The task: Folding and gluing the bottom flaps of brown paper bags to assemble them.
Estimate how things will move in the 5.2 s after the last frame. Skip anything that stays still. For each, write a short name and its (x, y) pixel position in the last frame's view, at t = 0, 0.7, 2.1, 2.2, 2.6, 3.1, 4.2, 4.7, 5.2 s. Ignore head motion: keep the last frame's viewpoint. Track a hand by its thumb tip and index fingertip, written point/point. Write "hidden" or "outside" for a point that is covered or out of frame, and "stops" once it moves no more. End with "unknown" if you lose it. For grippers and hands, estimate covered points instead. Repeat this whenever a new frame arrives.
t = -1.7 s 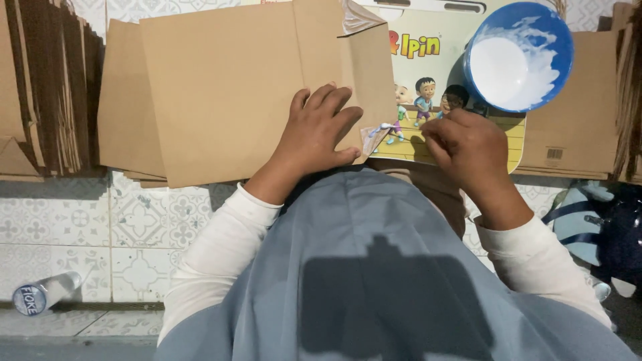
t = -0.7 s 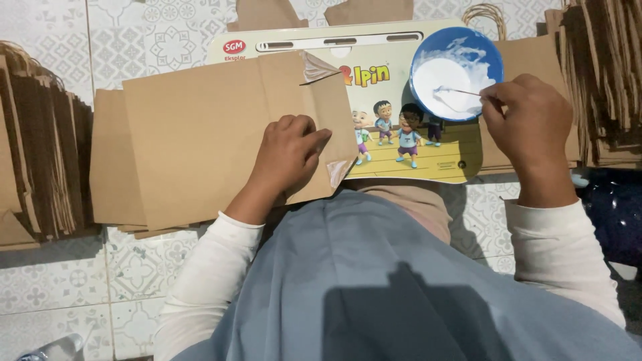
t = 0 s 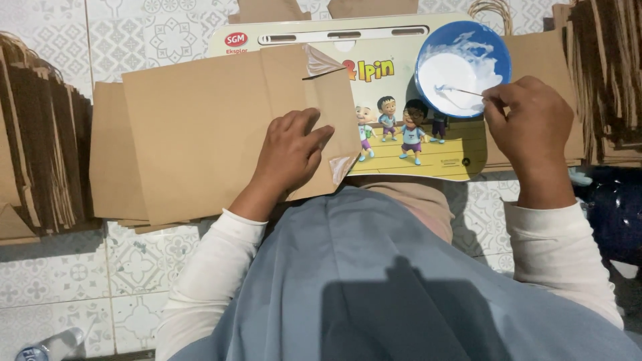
thin glue brush: (463, 91) (460, 86) (363, 81) (363, 86) (366, 121) (366, 89) (366, 78) (370, 122) (377, 156)
right hand: (493, 101)/(492, 97) (490, 99)/(488, 90) (385, 80)/(387, 85) (386, 91)/(386, 91) (390, 122)/(389, 121) (394, 88)/(392, 91) (389, 80)/(386, 77) (396, 124)/(393, 120) (401, 154)/(402, 151)

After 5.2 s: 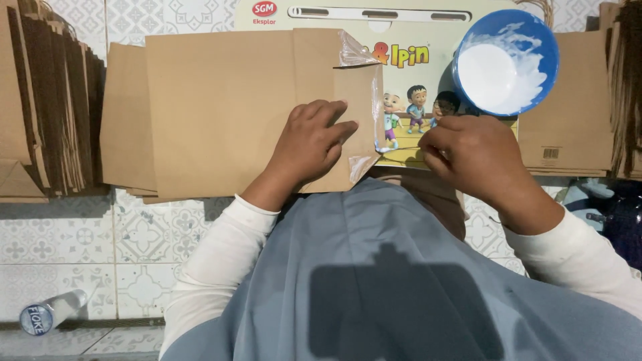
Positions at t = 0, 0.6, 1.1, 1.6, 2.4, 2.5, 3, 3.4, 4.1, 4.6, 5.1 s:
brown paper bag: (264, 110) (264, 112) (263, 112) (263, 112) (264, 112) (265, 113) (266, 114) (281, 81) (342, 78) (337, 63) (339, 68)
thin glue brush: (402, 148) (397, 113) (394, 142) (395, 147) (397, 140) (398, 147) (523, 78) (518, 94) (517, 84) stops
left hand: (338, 140)/(357, 125) (337, 140)/(356, 126) (337, 139)/(355, 127) (336, 139)/(354, 127) (337, 142)/(351, 127) (338, 143)/(352, 127) (341, 142)/(353, 129) (346, 145)/(350, 142) (355, 157)/(364, 144) (361, 106)/(367, 62) (373, 169)/(375, 128)
right hand: (429, 149)/(430, 146) (420, 111)/(420, 111) (420, 136)/(416, 136) (424, 142)/(419, 140) (426, 136)/(429, 135) (426, 142)/(429, 141) (560, 102)/(563, 93) (552, 101)/(561, 90) (392, 173)/(402, 128) (392, 139)/(404, 100) (393, 136)/(400, 101)

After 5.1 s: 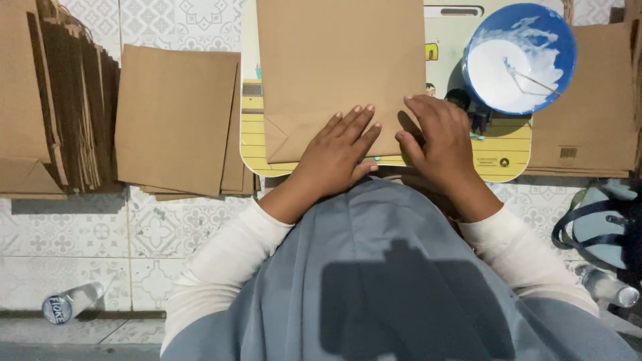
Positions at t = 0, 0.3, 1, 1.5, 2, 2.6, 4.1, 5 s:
left hand: (377, 168)/(380, 125) (376, 160)/(372, 117) (290, 109)/(273, 74) (255, 103)/(265, 74) (268, 100)/(272, 71) (376, 139)/(351, 87) (303, 110)/(292, 80) (306, 108)/(277, 70)
right hand: (398, 134)/(405, 98) (364, 155)/(372, 107) (322, 152)/(328, 92) (301, 124)/(296, 91) (370, 124)/(373, 83) (367, 118)/(370, 82) (362, 106)/(361, 76) (343, 112)/(340, 83)

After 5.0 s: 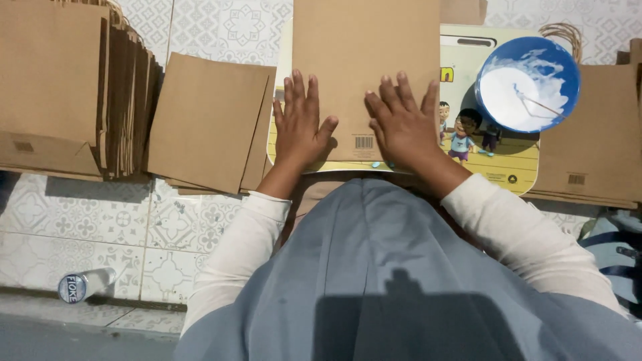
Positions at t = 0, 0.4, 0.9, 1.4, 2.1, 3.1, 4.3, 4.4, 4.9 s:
brown paper bag: (366, 72) (375, 69) (371, 72) (373, 70) (383, 72) (382, 106) outside outside outside
left hand: (335, 114)/(312, 79) (327, 134)/(301, 74) (343, 123)/(319, 85) (345, 126)/(322, 88) (346, 126)/(324, 94) (305, 144)/(287, 119) (628, 204)/outside outside (610, 183)/(579, 140)
right hand: (369, 122)/(368, 96) (303, 139)/(296, 103) (384, 120)/(386, 88) (384, 117)/(385, 89) (404, 120)/(407, 92) (426, 158)/(449, 119) outside outside outside

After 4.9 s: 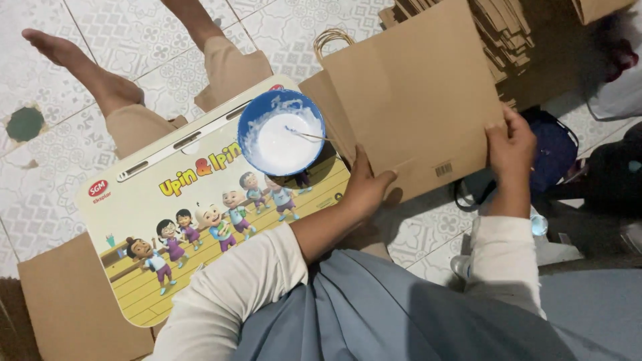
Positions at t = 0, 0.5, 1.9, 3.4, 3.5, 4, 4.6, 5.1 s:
brown paper bag: (413, 102) (387, 104) (341, 156) stops
brown paper bag: (70, 306) (70, 306) (70, 306) (77, 304) (77, 304) (39, 341) outside (142, 200)
left hand: (391, 175)/(358, 148) (402, 164)/(378, 132) (159, 316)/(152, 304) (141, 315)/(125, 313) (139, 315)/(126, 312) outside outside (118, 271)/(120, 256)
right hand: (493, 128)/(501, 106) (442, 103)/(447, 95) (176, 286)/(164, 281) (166, 280)/(153, 275) (166, 278)/(153, 274) (168, 279)/(156, 274) (169, 259)/(151, 245) (226, 193)/(216, 189)

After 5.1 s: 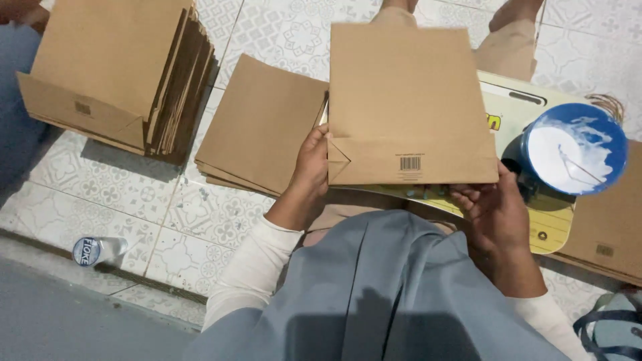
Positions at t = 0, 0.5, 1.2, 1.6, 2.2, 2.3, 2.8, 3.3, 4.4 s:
brown paper bag: (406, 105) (404, 94) (407, 87) (405, 87) (416, 108) (415, 107) (418, 114) (429, 122) (434, 124)
left hand: (329, 136)/(337, 126) (346, 140)/(338, 113) (365, 149)/(362, 137) (373, 161)/(374, 143) (365, 171)/(378, 161) (367, 166)/(380, 148) (374, 179)/(381, 148) (384, 163)/(385, 146) (437, 166)/(449, 139)
right hand: (506, 169)/(479, 153) (439, 187)/(469, 153) (416, 153)/(429, 128) (419, 156)/(431, 129) (420, 208)/(430, 190) (422, 206)/(429, 190) (421, 208)/(428, 197) (431, 213)/(440, 208) (438, 217)/(443, 209)

